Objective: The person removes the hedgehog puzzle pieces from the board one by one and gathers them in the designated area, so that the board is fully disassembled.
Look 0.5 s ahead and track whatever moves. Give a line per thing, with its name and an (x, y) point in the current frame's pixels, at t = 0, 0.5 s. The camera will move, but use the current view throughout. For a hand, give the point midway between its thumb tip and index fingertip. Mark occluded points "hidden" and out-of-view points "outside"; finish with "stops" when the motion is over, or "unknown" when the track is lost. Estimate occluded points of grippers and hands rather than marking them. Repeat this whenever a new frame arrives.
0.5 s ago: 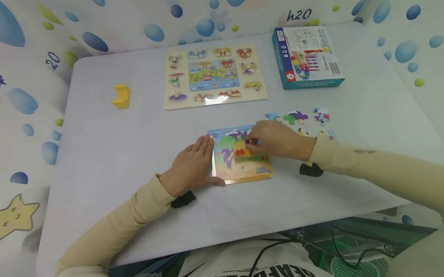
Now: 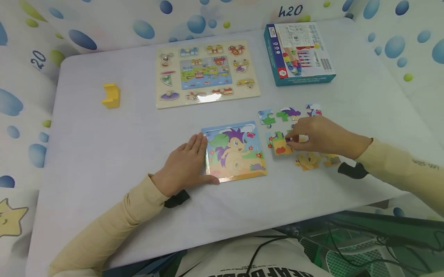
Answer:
orange puzzle piece with red fruit: (281, 145) (280, 164)
right hand: (282, 145) (280, 162)

